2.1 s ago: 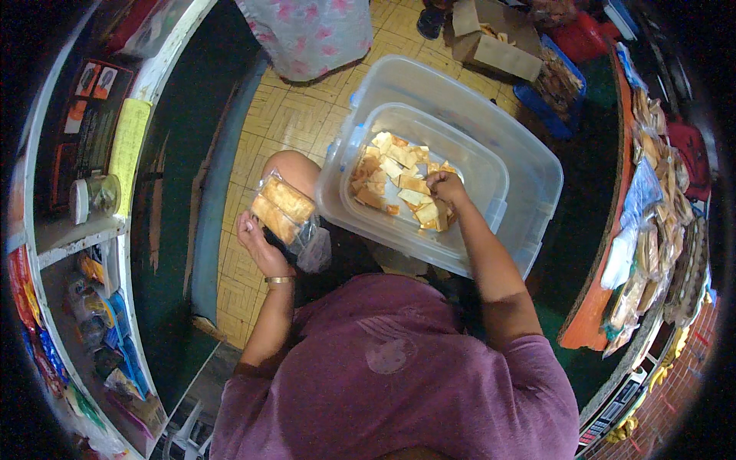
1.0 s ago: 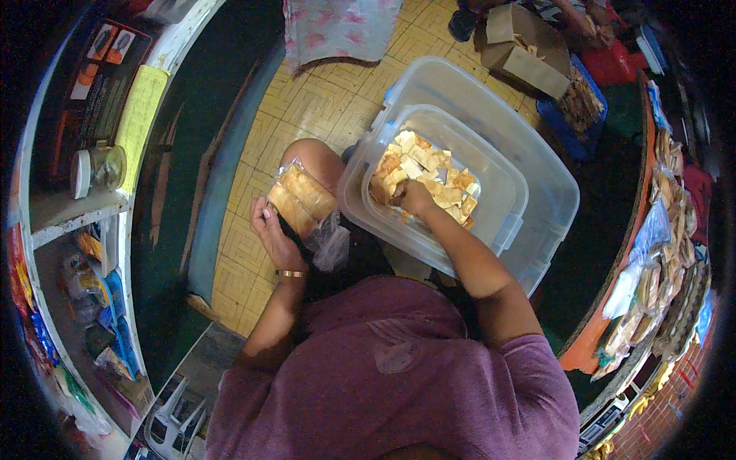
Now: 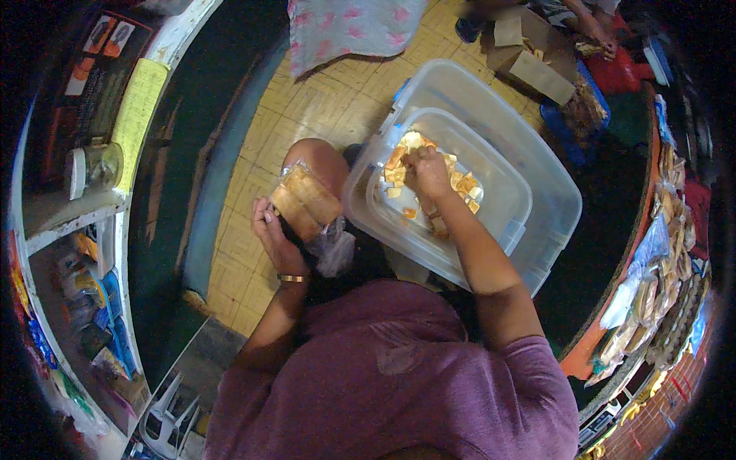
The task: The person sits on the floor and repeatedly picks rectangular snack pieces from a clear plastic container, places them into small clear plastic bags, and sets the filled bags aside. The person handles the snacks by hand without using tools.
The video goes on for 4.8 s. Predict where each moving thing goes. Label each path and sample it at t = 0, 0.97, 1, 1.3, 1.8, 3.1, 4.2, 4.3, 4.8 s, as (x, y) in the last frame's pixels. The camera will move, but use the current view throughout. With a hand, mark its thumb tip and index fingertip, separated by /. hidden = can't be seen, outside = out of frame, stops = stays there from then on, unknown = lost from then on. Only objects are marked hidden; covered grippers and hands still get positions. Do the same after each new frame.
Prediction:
golden rectangular snack piece: hidden hidden hidden hidden (432, 166) (484, 234) (460, 237) (473, 230) (472, 222)
left hand: (265, 213)/(268, 199) (267, 214)/(268, 199) (267, 213)/(268, 199) (268, 210)/(270, 197) (266, 207)/(266, 195) (476, 236)/(477, 223) (469, 200)/(460, 197) (458, 186)/(448, 176) (456, 189)/(468, 192)
right hand: (412, 171)/(408, 163) (395, 178)/(404, 165) (390, 179)/(400, 163) (390, 168)/(397, 152) (446, 170)/(445, 161) (495, 239)/(492, 224) (483, 240)/(489, 218) (492, 238)/(495, 217) (489, 235)/(491, 211)

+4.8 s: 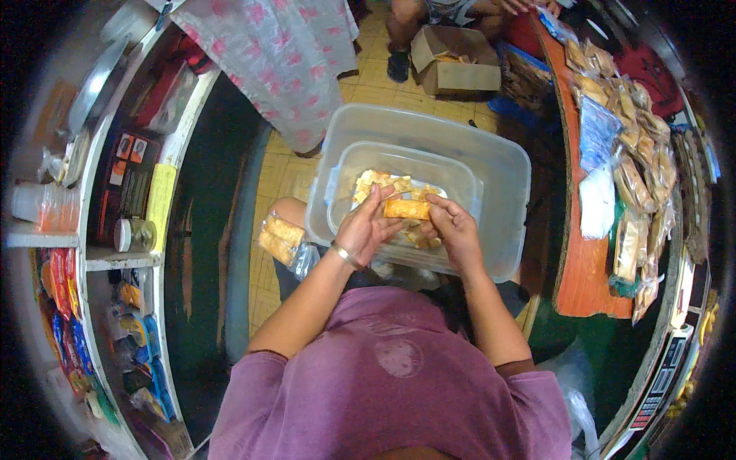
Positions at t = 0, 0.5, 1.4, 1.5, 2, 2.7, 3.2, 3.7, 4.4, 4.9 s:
small clear plastic bag of snacks: (285, 243) (285, 243) (288, 241) (288, 238) (282, 235) (292, 237) (296, 238) (299, 240) (293, 237) (294, 231)
golden rectangular snack piece: (407, 209) (403, 208) (348, 270) (350, 268) (342, 258) (326, 245) (304, 237) (308, 239) hidden hidden
left hand: (371, 186)/(397, 189) (367, 182)/(390, 181) (318, 276)/(295, 255) (316, 269)/(302, 248) (300, 263)/(300, 244) (320, 259)/(317, 234) (326, 260)/(321, 237) (330, 276)/(331, 247) (328, 275)/(325, 248) (334, 272)/(331, 243)
right hand: (427, 214)/(426, 196) (420, 228)/(423, 202) (370, 283)/(367, 258) (372, 282)/(371, 257) (365, 274)/(365, 247) (332, 260)/(331, 237) (331, 248)/(325, 232) (329, 245)/(309, 230) (317, 241)/(298, 225) (316, 233)/(305, 215)

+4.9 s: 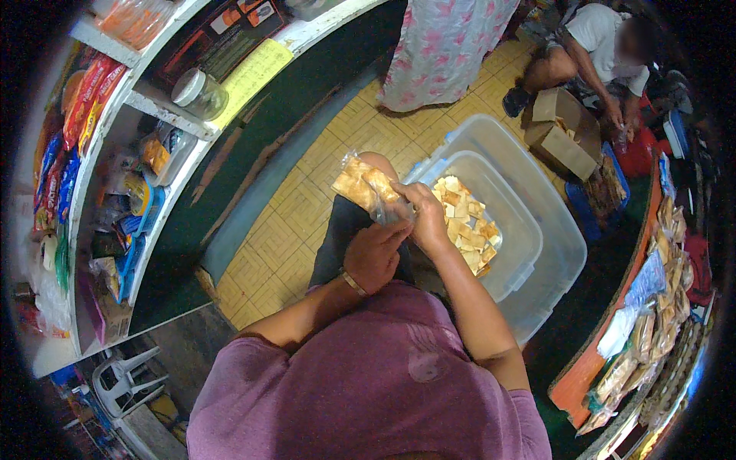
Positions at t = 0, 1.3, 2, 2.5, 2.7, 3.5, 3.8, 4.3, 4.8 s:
left hand: (392, 254)/(409, 228) (392, 254)/(407, 222) (351, 156)/(335, 150) (356, 155)/(334, 149) (361, 154)/(337, 145) (376, 215)/(377, 184) (381, 214)/(387, 202) (386, 228)/(393, 211) (395, 228)/(399, 211)
right hand: (394, 207)/(395, 185) (386, 199)/(387, 182) (385, 203)/(385, 176) (387, 210)/(381, 182) (387, 209)/(383, 177) (388, 210)/(385, 181) (393, 212)/(382, 183) (404, 226)/(383, 197) (400, 212)/(385, 191)

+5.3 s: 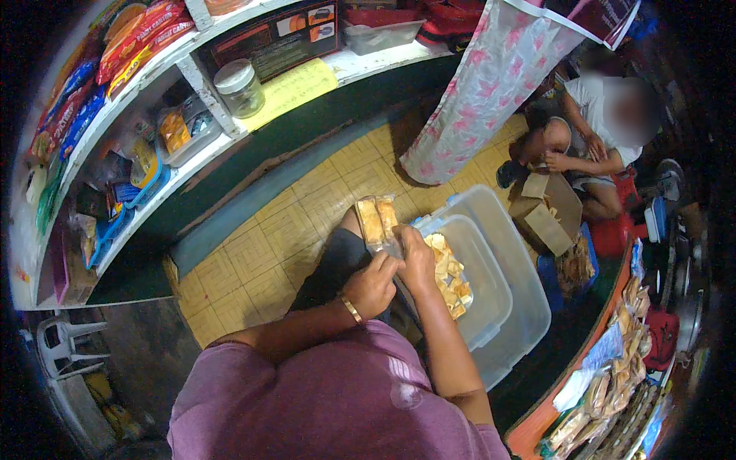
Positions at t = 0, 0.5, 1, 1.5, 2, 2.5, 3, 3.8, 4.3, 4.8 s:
small clear plastic bag of snacks: (378, 224) (371, 231) (368, 231) (370, 234) (360, 231) (358, 231) (358, 232) (378, 235) (377, 236) (371, 237)
golden rectangular snack piece: hidden hidden hidden hidden hidden hidden (448, 304) (417, 301) (402, 296) (375, 259)
left hand: (390, 282)/(401, 265) (390, 288)/(404, 268) (394, 287)/(397, 276) (340, 233)/(344, 229) (331, 231)/(332, 228) (319, 226)/(325, 225) (323, 228)/(328, 226) (385, 301)/(375, 259) (390, 292)/(399, 263) (395, 301)/(408, 278)
right hand: (391, 251)/(398, 227) (380, 239)/(392, 222) (379, 245)/(385, 229) (458, 266)/(462, 253) (435, 313)/(437, 310) (454, 310)/(460, 306) (441, 315)/(443, 302) (433, 314)/(433, 305) (416, 303)/(417, 298) (389, 279)/(392, 271)

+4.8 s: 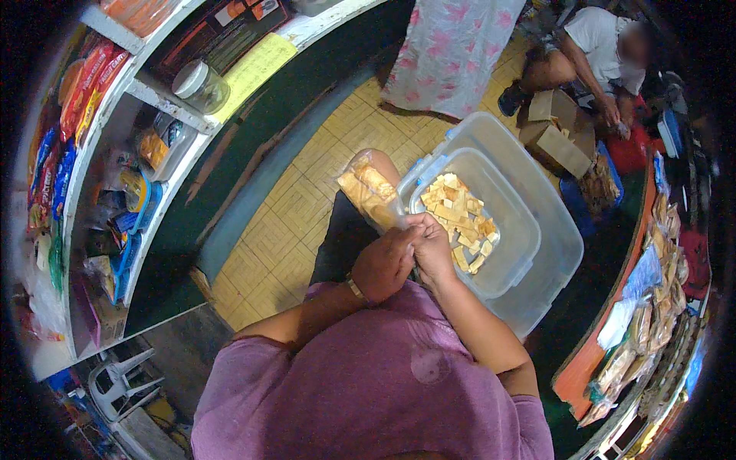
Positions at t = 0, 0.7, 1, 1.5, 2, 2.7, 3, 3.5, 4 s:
small clear plastic bag of snacks: (370, 191) (343, 219) (353, 224) (355, 235) (361, 224) (345, 221) (364, 188) (478, 170) (553, 203)
left hand: (410, 252)/(418, 225) (398, 256)/(406, 234) (415, 258)/(421, 236) (422, 287)/(437, 266) (426, 294)/(448, 275) (402, 288)/(421, 278) (349, 184)/(360, 179) (479, 132)/(507, 123) (522, 122)/(509, 43)
right hand: (403, 230)/(404, 221) (384, 233)/(369, 202) (401, 245)/(386, 223) (391, 263)/(373, 231) (393, 242)/(383, 224) (368, 243)/(357, 222) (391, 187)/(383, 162) (481, 214)/(513, 138) (587, 184)/(607, 146)

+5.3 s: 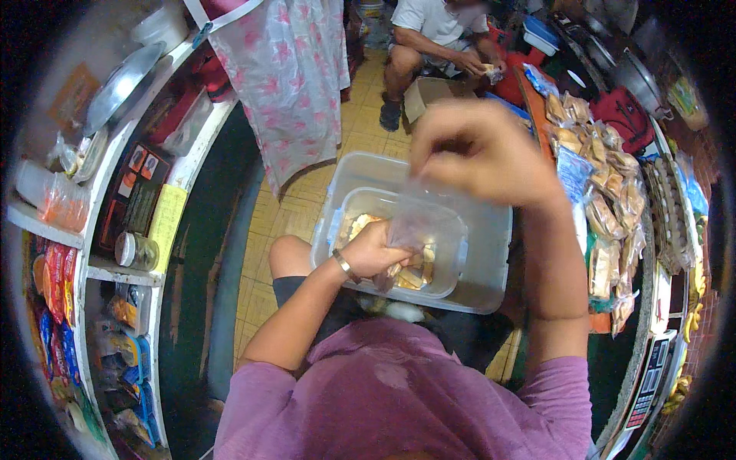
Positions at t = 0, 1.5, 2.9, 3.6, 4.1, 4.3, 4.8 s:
small clear plastic bag of snacks: (405, 244) (408, 222) (511, 261) (419, 259) (425, 273) (435, 287) (449, 295)
left hand: (414, 253)/(416, 242) (423, 227)/(423, 219) (483, 230)/(491, 219) (393, 276)/(386, 269) (414, 267)/(411, 255) (418, 264)/(413, 252) (431, 282)/(436, 272)
right hand: (433, 172)/(424, 162) (415, 194)/(412, 184) (467, 224)/(453, 218) (439, 234)/(429, 252) (429, 249)/(439, 266) (472, 238)/(459, 244) (450, 285)/(448, 267)

